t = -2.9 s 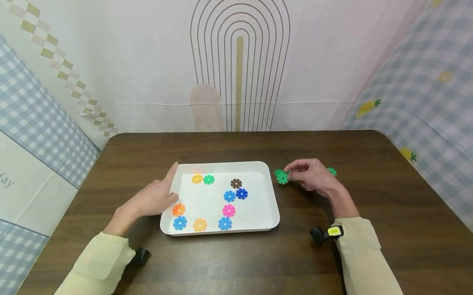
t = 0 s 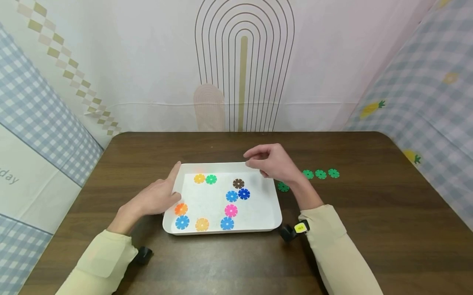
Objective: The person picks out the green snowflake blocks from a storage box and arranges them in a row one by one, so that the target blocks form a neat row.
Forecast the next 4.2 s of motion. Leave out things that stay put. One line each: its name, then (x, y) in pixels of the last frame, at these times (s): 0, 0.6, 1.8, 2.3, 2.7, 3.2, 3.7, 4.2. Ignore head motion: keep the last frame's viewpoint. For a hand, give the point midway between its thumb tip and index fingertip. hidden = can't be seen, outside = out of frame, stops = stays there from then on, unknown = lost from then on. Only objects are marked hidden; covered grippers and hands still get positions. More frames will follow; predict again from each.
right hand: (248, 161) (233, 167) (215, 177) (213, 180) (214, 181) (215, 184) (217, 182) (221, 173)

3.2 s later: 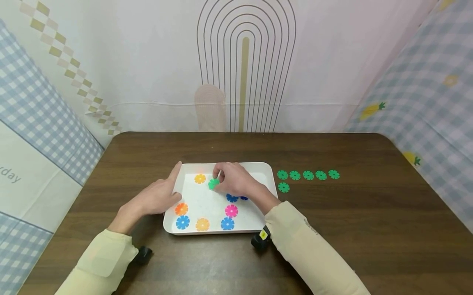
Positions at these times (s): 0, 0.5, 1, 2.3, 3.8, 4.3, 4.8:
green snowflake block: (214, 184) (216, 183) (219, 176) (234, 171) (257, 169) (263, 168) (274, 168)
right hand: (216, 184) (218, 182) (222, 174) (240, 169) (263, 169) (269, 167) (280, 167)

